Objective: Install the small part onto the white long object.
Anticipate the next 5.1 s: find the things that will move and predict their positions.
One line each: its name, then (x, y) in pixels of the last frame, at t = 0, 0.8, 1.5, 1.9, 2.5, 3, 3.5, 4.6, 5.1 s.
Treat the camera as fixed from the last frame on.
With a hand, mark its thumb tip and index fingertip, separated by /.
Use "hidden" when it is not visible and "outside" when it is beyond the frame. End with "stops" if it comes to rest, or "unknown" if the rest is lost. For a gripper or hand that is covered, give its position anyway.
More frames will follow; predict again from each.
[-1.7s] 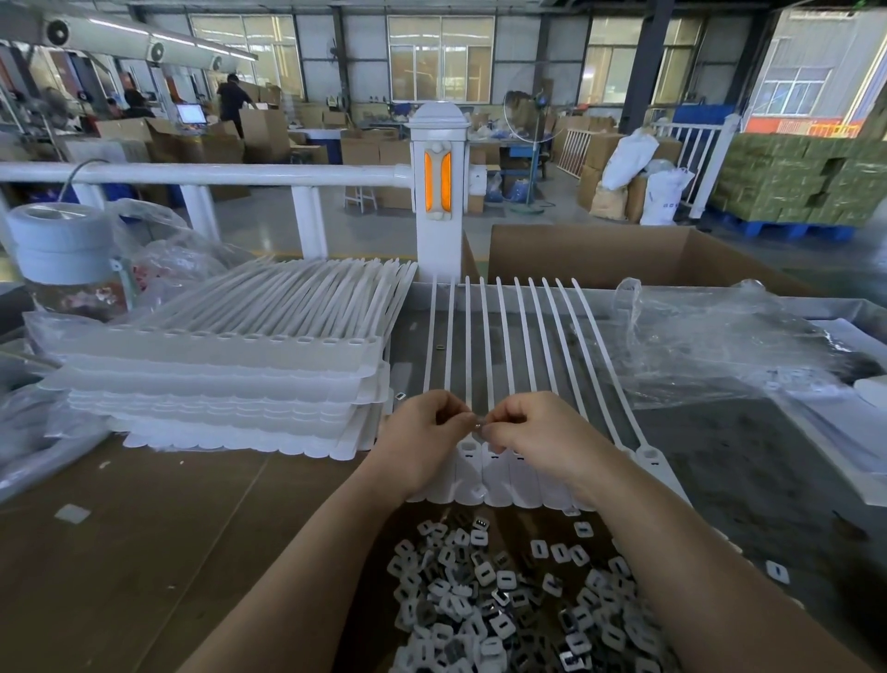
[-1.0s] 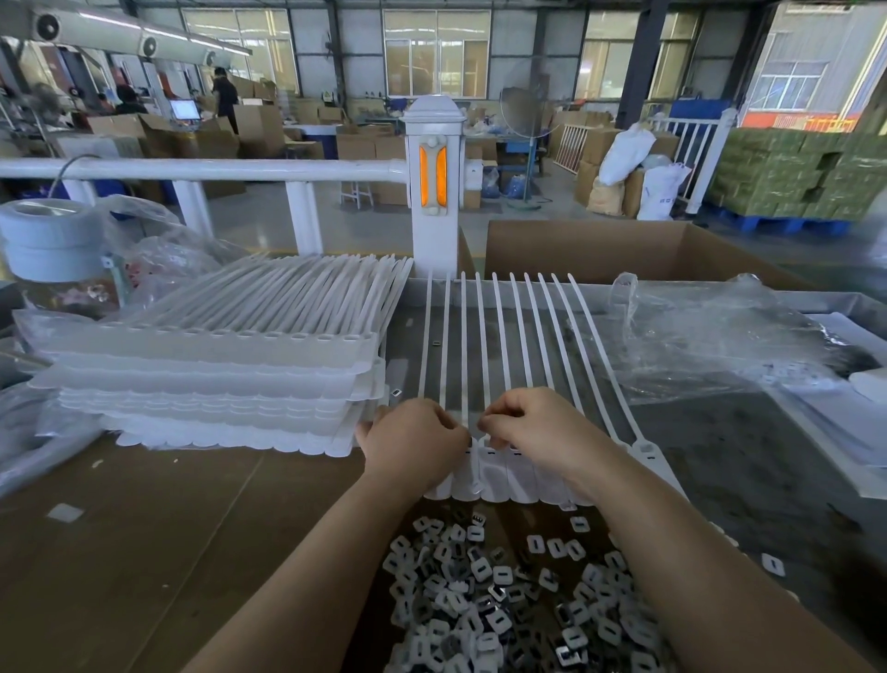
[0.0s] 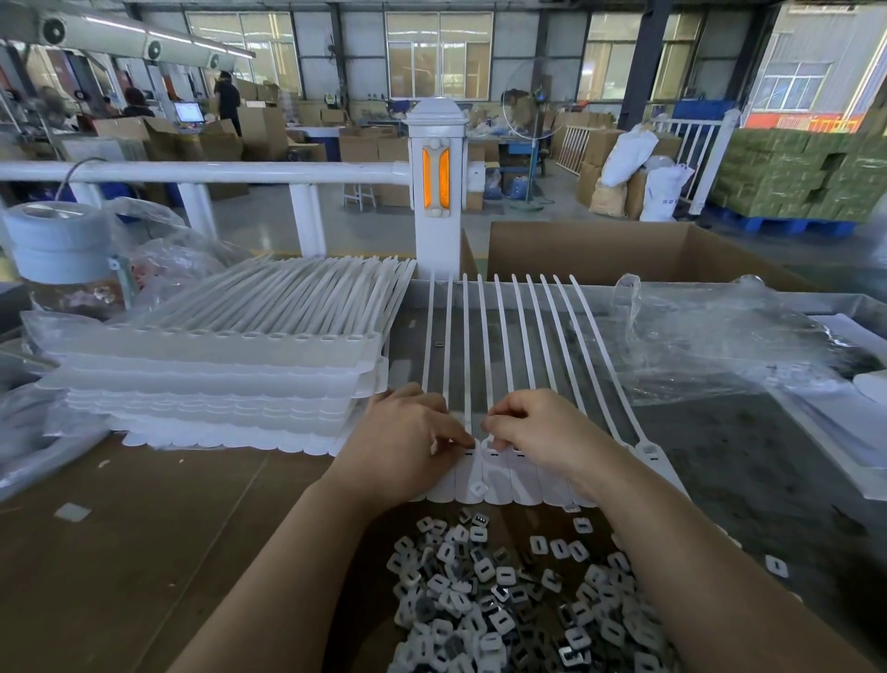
small white and metal insert: (478, 488) (478, 488) (474, 487) (467, 431) (479, 405) (468, 431) (470, 438) hidden (469, 443)
small white and metal insert: (480, 519) (480, 519) (480, 519) (480, 519) (480, 519) (480, 519) (480, 519) (475, 518) (474, 409)
left hand: (471, 438)/(480, 435) (459, 440)/(468, 430) (466, 442)/(479, 437) (467, 418)/(488, 416) (473, 410)/(477, 406) (465, 423)/(459, 429) (469, 427)/(474, 431) (471, 440)/(485, 438) (464, 408)/(479, 412)
right hand: (478, 416)/(481, 421) (478, 417)/(479, 423) (467, 502)/(461, 484) (462, 440)/(464, 435) (478, 401)/(483, 392) (478, 409)/(478, 403) (479, 409)/(476, 406) (473, 522)/(459, 514) (476, 412)/(477, 411)

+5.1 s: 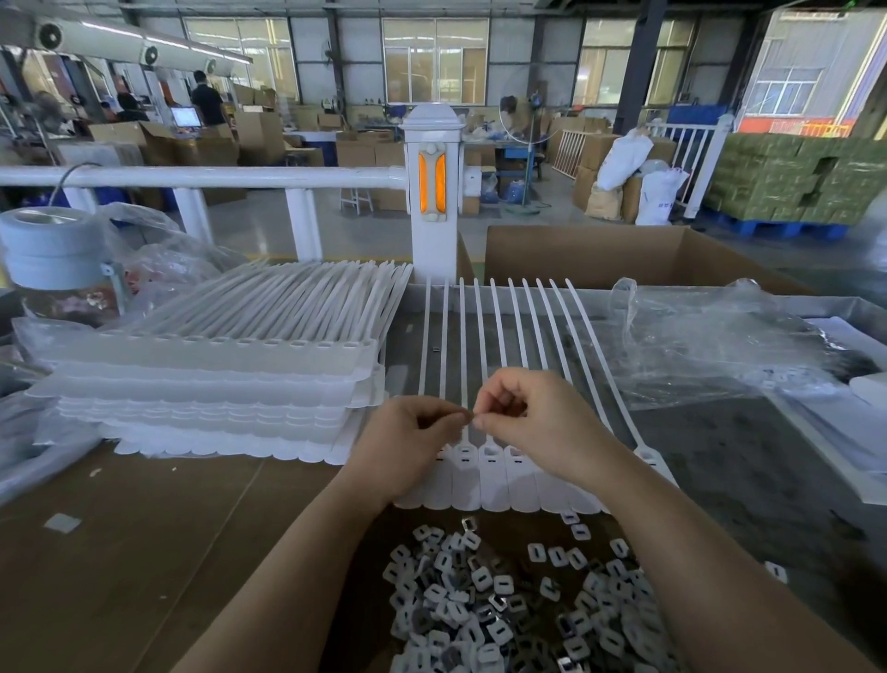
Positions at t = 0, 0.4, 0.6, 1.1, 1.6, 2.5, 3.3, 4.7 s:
small white and metal insert: (471, 415) (468, 407) (471, 409) (476, 410) (487, 447) (491, 450) hidden (489, 449)
small white and metal insert: (471, 540) (471, 540) (471, 540) (471, 540) (471, 540) (471, 540) (462, 497) (478, 413)
left hand: (460, 414)/(476, 418) (462, 394)/(478, 415) (464, 405)/(474, 411) (468, 411)/(476, 412) (470, 441)/(482, 440) (472, 445)/(495, 443) (468, 445)/(481, 443) (473, 414)/(468, 394)
right hand: (473, 418)/(473, 418) (471, 407)/(472, 406) (473, 409)/(472, 408) (478, 403)/(474, 409) (494, 440)/(491, 447) (494, 437)/(490, 437) (457, 496)/(456, 487) (479, 401)/(478, 408)

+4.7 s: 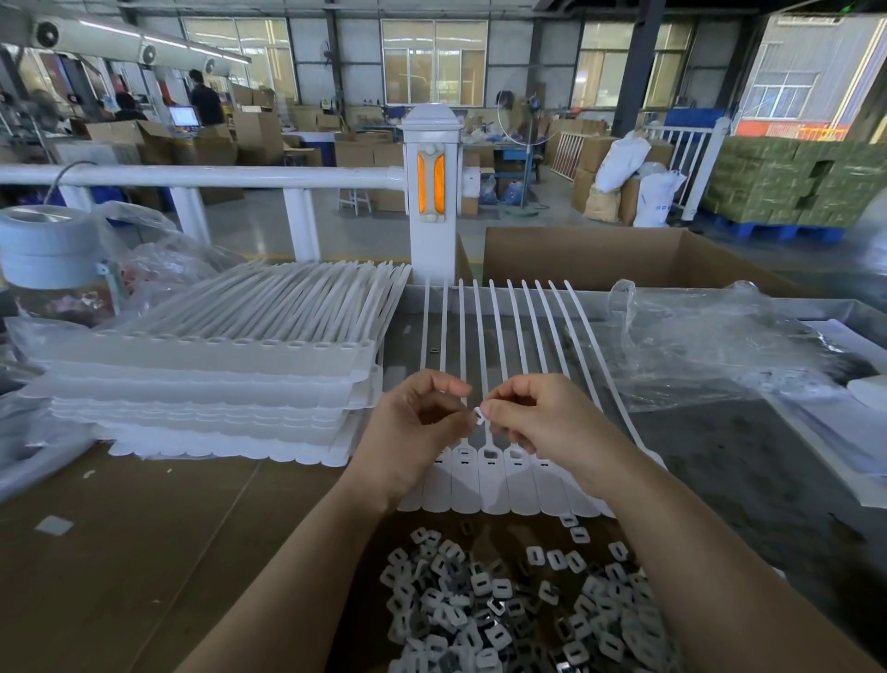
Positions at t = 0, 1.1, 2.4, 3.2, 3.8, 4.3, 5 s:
small white and metal insert: (478, 415) (485, 447) (484, 452) (490, 454) (491, 453) (483, 452) (472, 452)
small white and metal insert: hidden (469, 527) (469, 527) (469, 527) (469, 527) (467, 521) (486, 424)
left hand: (473, 416)/(468, 396) (478, 450)/(490, 441) (466, 446)/(481, 450) (471, 447)/(504, 445) (467, 444)/(500, 439) (456, 443)/(477, 440) (451, 437)/(474, 432)
right hand: (480, 403)/(478, 410) (493, 428)/(490, 429) (489, 444)/(481, 445) (506, 420)/(490, 420) (501, 424)/(488, 422) (464, 528)/(454, 509) (488, 416)/(482, 423)

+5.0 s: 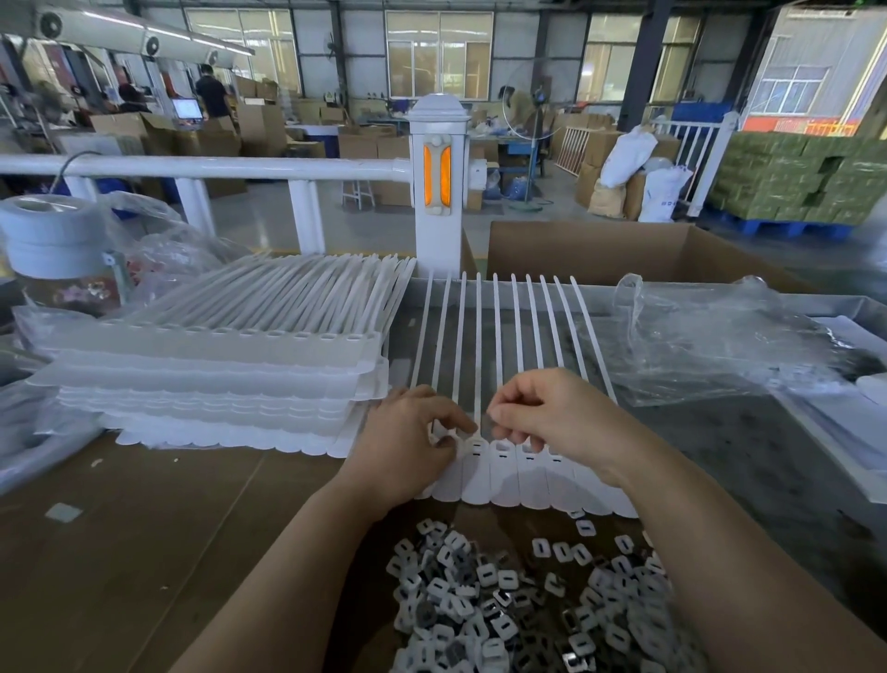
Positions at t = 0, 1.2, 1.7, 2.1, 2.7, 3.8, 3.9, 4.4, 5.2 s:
small white and metal insert: (491, 418) (507, 437) (499, 447) (502, 449) hidden hidden hidden hidden hidden
small white and metal insert: (541, 548) (541, 548) (541, 548) (541, 548) (544, 537) (492, 443) (494, 442) (501, 447) hidden
left hand: (456, 431)/(478, 426) (491, 444)/(487, 434) (492, 451)/(489, 440) (502, 465)/(503, 456) (547, 524)/(550, 525) (482, 438)/(491, 432) (482, 440)/(491, 433) (484, 439)/(508, 432) (511, 475)/(528, 463)
right hand: (493, 410)/(487, 417) (506, 422)/(510, 436) (501, 438)/(506, 450) (502, 433)/(501, 435) (503, 423)/(503, 435) (500, 426)/(502, 435) (500, 426)/(500, 435) (514, 413)/(506, 414) (507, 412)/(504, 416)

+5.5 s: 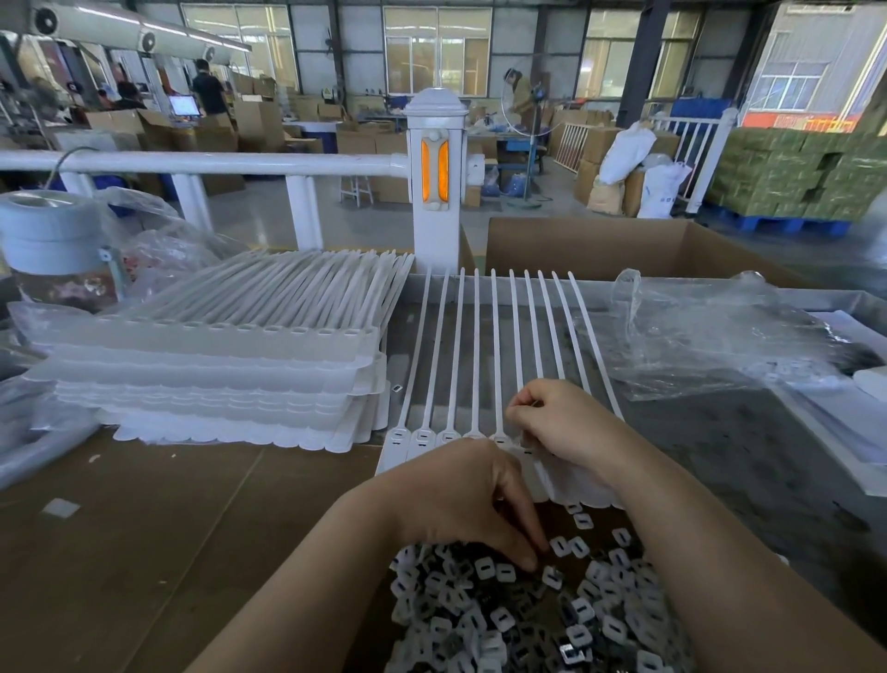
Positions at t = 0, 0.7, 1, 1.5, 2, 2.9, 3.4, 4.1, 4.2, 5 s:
small white and metal insert: (536, 555) (481, 427) (479, 446) (474, 446) (475, 447) (510, 428) (525, 442) (525, 444) hidden hidden
left hand: (540, 560)/(555, 539) (483, 420)/(477, 423) (489, 436)/(469, 429) (471, 407)/(464, 438) (477, 411)/(471, 441) (488, 434)/(488, 431) (496, 461)/(488, 438) (509, 462)/(515, 456) (548, 489)/(557, 480) (575, 510)/(588, 501)
right hand: (510, 409)/(507, 421) (488, 429)/(480, 424) (475, 460)/(472, 437) (471, 464)/(475, 447) (472, 455)/(476, 441) (510, 416)/(510, 427) (532, 431)/(526, 440) (527, 428)/(518, 436) (527, 422)/(520, 433) (529, 418)/(525, 432)

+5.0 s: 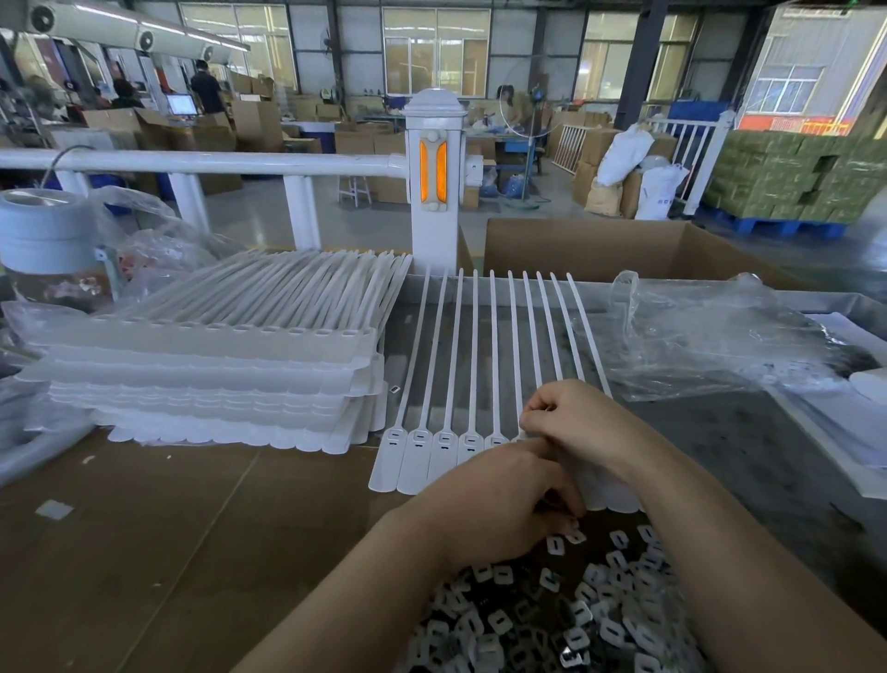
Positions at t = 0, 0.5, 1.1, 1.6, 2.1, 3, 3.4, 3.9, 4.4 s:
small white and metal insert: (574, 534) (531, 428) (521, 426) (515, 405) (511, 400) (521, 439) stops
left hand: (572, 511)/(585, 502) (532, 429)/(534, 432) (526, 423)/(524, 420) (514, 406)/(516, 398) (509, 398)/(502, 385) (458, 403)/(476, 394) (456, 400)/(473, 392) (459, 402)/(475, 395) (515, 436)/(524, 435)
right hand: (527, 419)/(523, 433) (527, 409)/(516, 421) (510, 420)/(516, 423) (508, 411)/(511, 406) (515, 397)/(513, 396) (531, 428)/(524, 429) (524, 432)/(525, 437) (517, 432)/(516, 437) (514, 431)/(520, 435)

